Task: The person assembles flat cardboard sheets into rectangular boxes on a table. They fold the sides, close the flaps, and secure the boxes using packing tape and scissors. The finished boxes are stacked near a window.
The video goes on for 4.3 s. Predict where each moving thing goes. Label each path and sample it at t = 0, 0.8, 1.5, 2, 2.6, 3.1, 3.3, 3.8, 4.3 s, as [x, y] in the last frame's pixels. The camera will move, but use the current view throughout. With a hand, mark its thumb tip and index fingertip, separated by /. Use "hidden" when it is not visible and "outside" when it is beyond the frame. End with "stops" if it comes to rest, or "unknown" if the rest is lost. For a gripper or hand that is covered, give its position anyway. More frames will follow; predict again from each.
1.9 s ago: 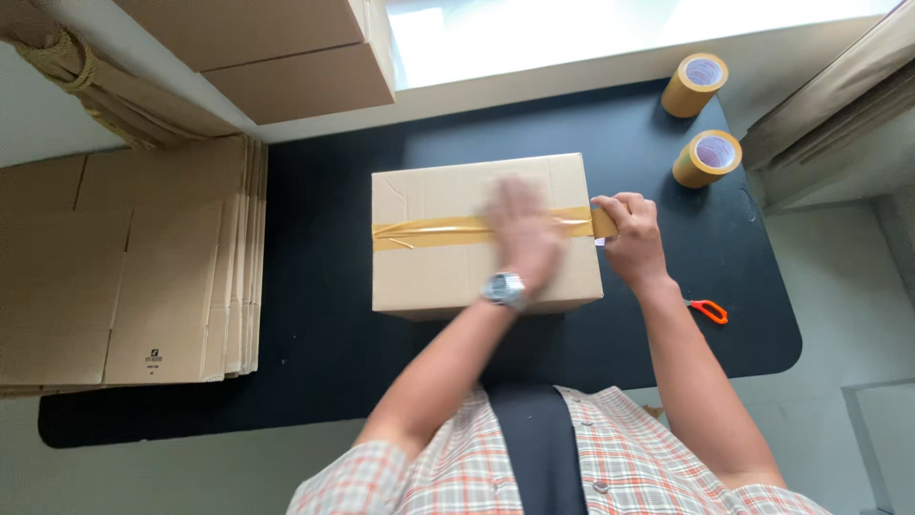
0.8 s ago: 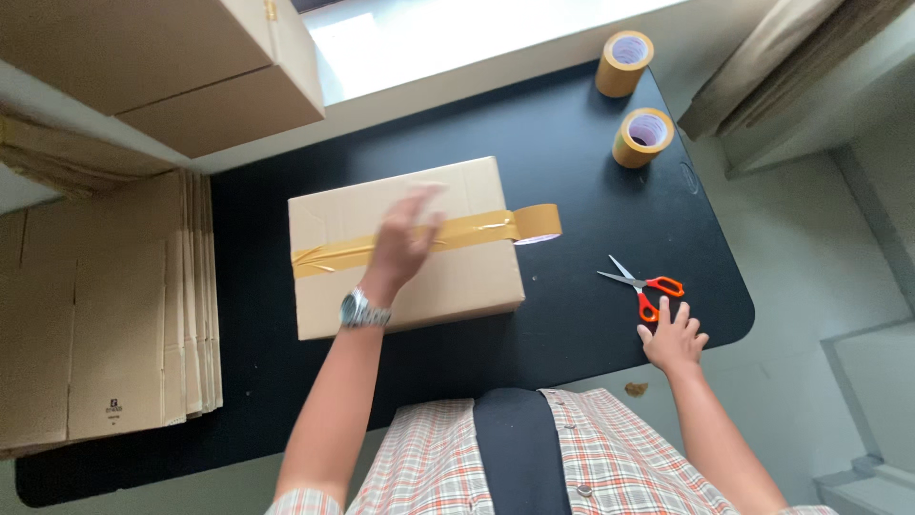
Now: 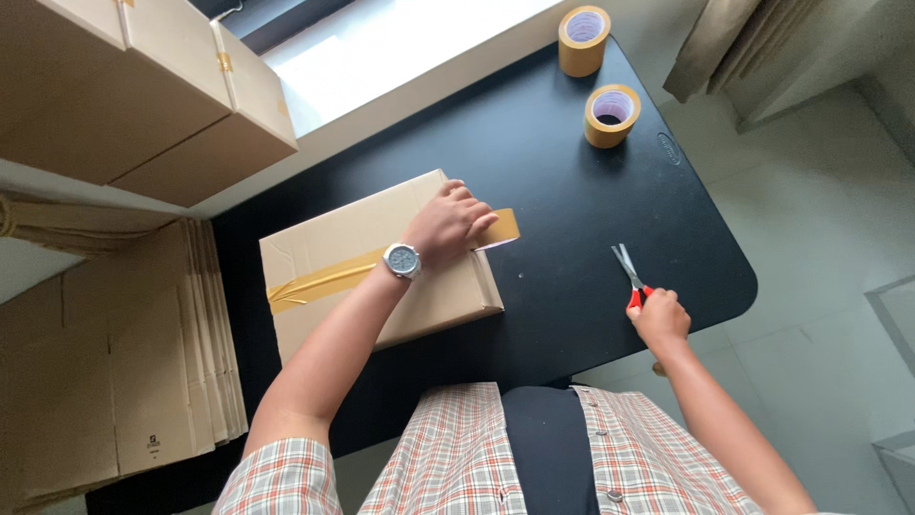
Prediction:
brown packing tape roll: [497, 229] [483, 215] [494, 221] [491, 224] [506, 183] [232, 211] [210, 236] [288, 218] [303, 220]
orange-handled scissors: [638, 285] [513, 299] [491, 281] [479, 273] [567, 287] [618, 287] [656, 314] stops
left hand: [494, 217]/[482, 220] [463, 216]/[461, 229] [485, 220]/[485, 208] [483, 221]/[483, 211] [492, 192]/[491, 184] [229, 231]/[222, 222] [224, 250]/[214, 248] [296, 231]/[289, 231] [311, 229]/[305, 229]
right hand: [633, 307]/[654, 301] [534, 308]/[519, 339] [495, 282]/[491, 319] [472, 278]/[479, 307] [563, 309]/[595, 295] [604, 293]/[626, 279] [584, 221]/[570, 234] [561, 201]/[557, 221] [565, 216]/[578, 204]

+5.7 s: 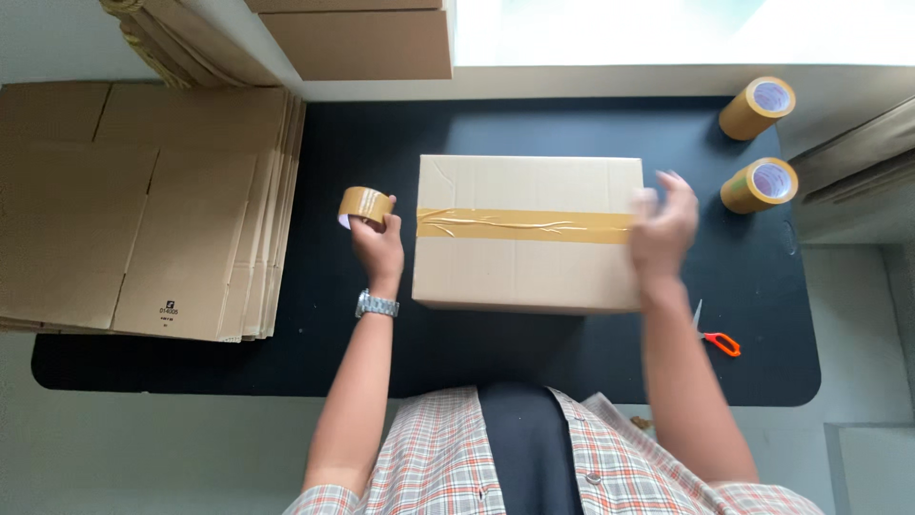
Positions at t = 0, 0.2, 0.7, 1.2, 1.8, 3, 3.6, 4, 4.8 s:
cardboard box being taped: [529, 233] [529, 233] [529, 233] [529, 233] [529, 233] [540, 201] [537, 235] [528, 240] [526, 249]
brown packing tape roll: [366, 209] [367, 193] [394, 199] [426, 217] [584, 183] [646, 210] [623, 220] [613, 195] [543, 221]
left hand: [388, 215]/[372, 208] [381, 202]/[363, 188] [367, 211]/[374, 197] [437, 241]/[408, 216] [469, 224]/[470, 227] [419, 222]/[422, 197] [437, 294]/[459, 270] [451, 292]/[440, 309] [478, 273]/[479, 244]
right hand: [631, 195]/[648, 180] [697, 204]/[685, 211] [473, 238]/[456, 213] [472, 243]/[466, 221] [594, 183]/[600, 180] [649, 220]/[644, 218] [651, 219]/[647, 220] [645, 191]/[642, 194] [572, 214]/[565, 214]

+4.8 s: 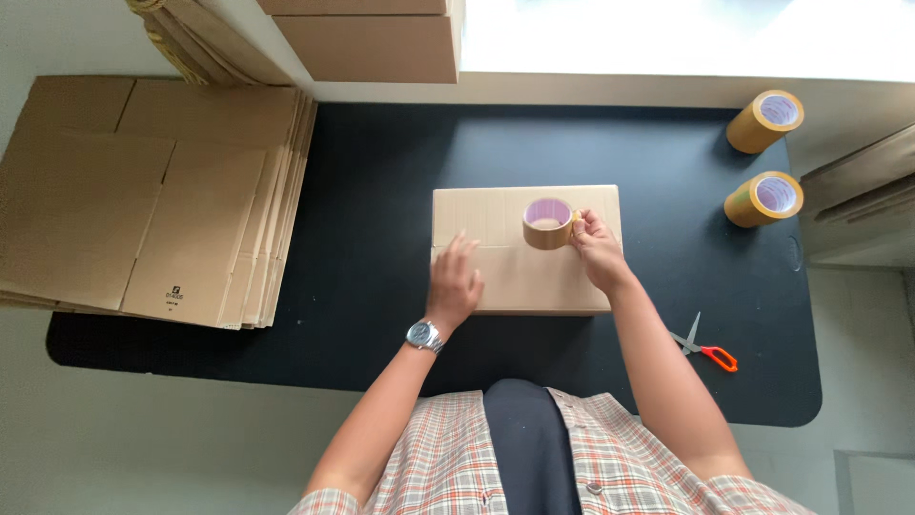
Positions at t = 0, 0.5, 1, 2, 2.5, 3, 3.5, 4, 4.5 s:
brown packing tape roll: [548, 223] [537, 252] [483, 242] [404, 236] [400, 241] [407, 244] [410, 237] [403, 241] [401, 226]
left hand: [479, 272]/[481, 243] [535, 271]/[528, 245] [491, 257]/[502, 238] [398, 245]/[424, 226] [382, 244]/[411, 230] [397, 250]/[415, 228] [466, 231]/[469, 198] [408, 227]/[406, 224] [410, 226]/[408, 228]
right hand: [577, 217]/[571, 218] [564, 239]/[563, 242] [584, 237]/[581, 239] [558, 254]/[559, 254] [539, 256]/[539, 258] [534, 260]/[538, 261] [534, 256]/[545, 259] [531, 251]/[538, 253] [535, 247]/[543, 249]

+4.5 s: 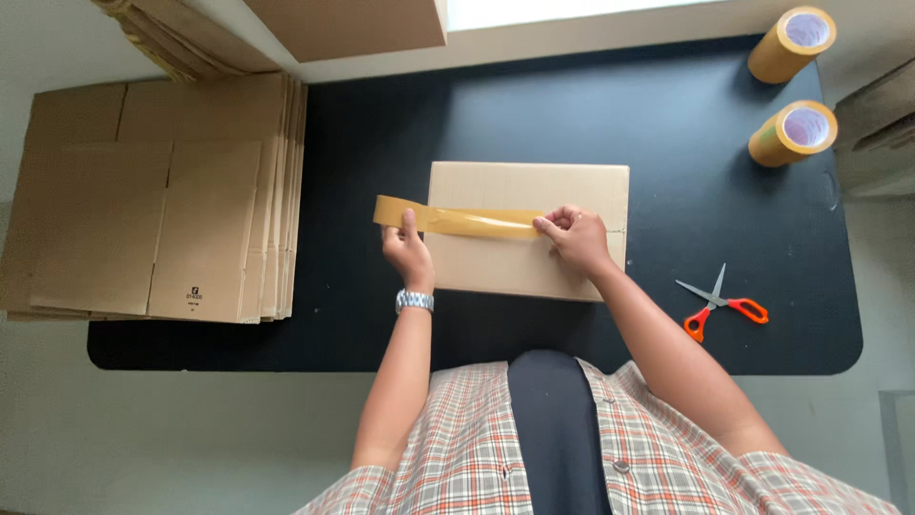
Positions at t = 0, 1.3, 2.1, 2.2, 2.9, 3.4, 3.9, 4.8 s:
brown packing tape roll: [396, 213] [499, 196] [486, 197] [484, 198] [491, 196] [534, 178] [449, 199] [433, 236]
left hand: [406, 212]/[406, 215] [521, 211]/[509, 220] [507, 222]/[486, 211] [510, 221]/[486, 215] [484, 195]/[485, 199] [527, 170]/[526, 169] [456, 201]/[451, 205] [434, 243]/[427, 226]
right hand: [535, 221]/[544, 221] [649, 214]/[644, 222] [616, 209]/[628, 214] [616, 214]/[633, 218] [527, 252]/[533, 221] [529, 253]/[533, 219] [524, 257]/[531, 225] [552, 248]/[557, 233]

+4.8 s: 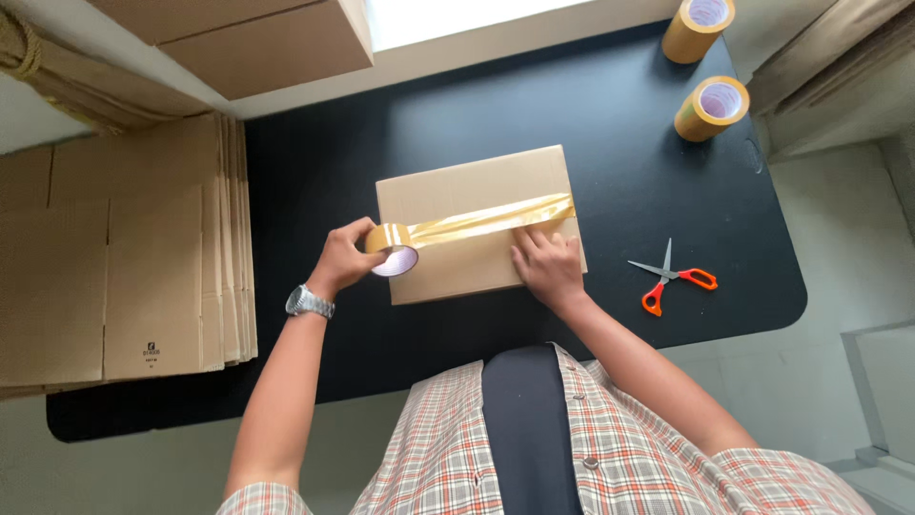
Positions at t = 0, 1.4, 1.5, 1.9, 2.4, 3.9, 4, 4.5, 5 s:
cardboard box being taped: [480, 225] [480, 225] [480, 225] [480, 225] [501, 226] [523, 207] [520, 211] [513, 205] [513, 205]
brown packing tape roll: [390, 249] [337, 272] [338, 273] [360, 268] [392, 264] [423, 238] [425, 239] [403, 252] [433, 235]
orange-handled scissors: [669, 276] [669, 276] [669, 276] [669, 276] [669, 276] [669, 285] [672, 285] [683, 280] [641, 308]
left hand: [392, 256]/[383, 238] [360, 260]/[348, 266] [360, 262]/[349, 269] [380, 260]/[369, 266] [407, 258]/[397, 263] [434, 230]/[428, 234] [435, 232]/[431, 234] [410, 237]/[412, 242] [445, 250]/[432, 212]
right hand: [512, 246]/[516, 229] [514, 255]/[515, 240] [514, 254]/[514, 240] [507, 245]/[503, 240] [495, 240]/[494, 208] [647, 294]/[695, 275] [658, 302]/[701, 285] [665, 295]/[694, 301] [629, 313]/[626, 320]

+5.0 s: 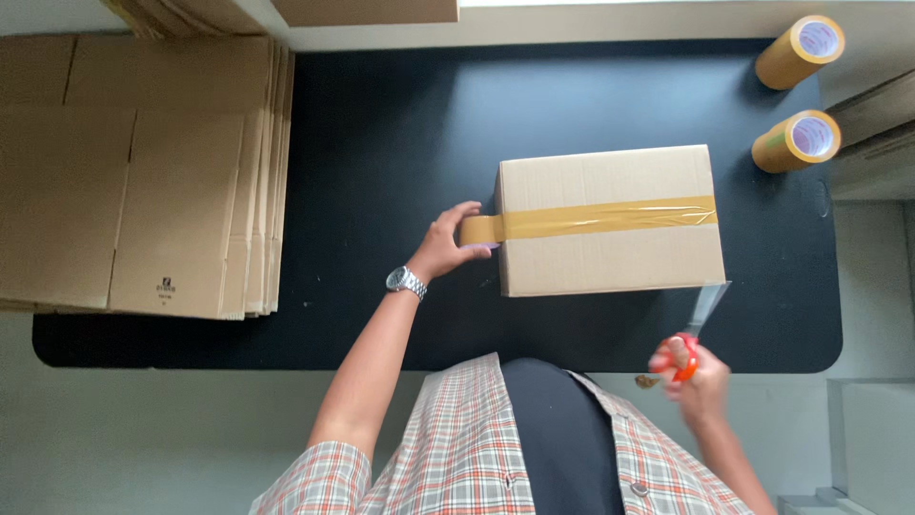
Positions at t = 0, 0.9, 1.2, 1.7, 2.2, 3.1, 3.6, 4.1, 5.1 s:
cardboard box being taped: [608, 220] [608, 220] [608, 220] [608, 220] [608, 220] [608, 220] [584, 218] [572, 212] [514, 204]
brown packing tape roll: [479, 232] [483, 236] [483, 236] [466, 244] [445, 242] [513, 269] [583, 255] [719, 210] [622, 196]
orange-handled scissors: [691, 336] [493, 274] [489, 269] [493, 295] [582, 312] [622, 312] stops
left hand: [489, 249]/[480, 208] [485, 250]/[487, 217] [484, 251]/[486, 218] [467, 256]/[468, 220] [453, 241]/[437, 210] [516, 305]/[488, 225] [489, 231]/[465, 203] [482, 227]/[460, 196] [450, 213]/[423, 189]
right hand: [666, 339]/[658, 345] [495, 274]/[516, 305] [489, 276]/[513, 303] [489, 321]/[518, 331] [591, 341]/[612, 310] [529, 275]/[530, 261] [626, 247]/[618, 255] [704, 217]/[706, 209] [640, 202]/[637, 191]

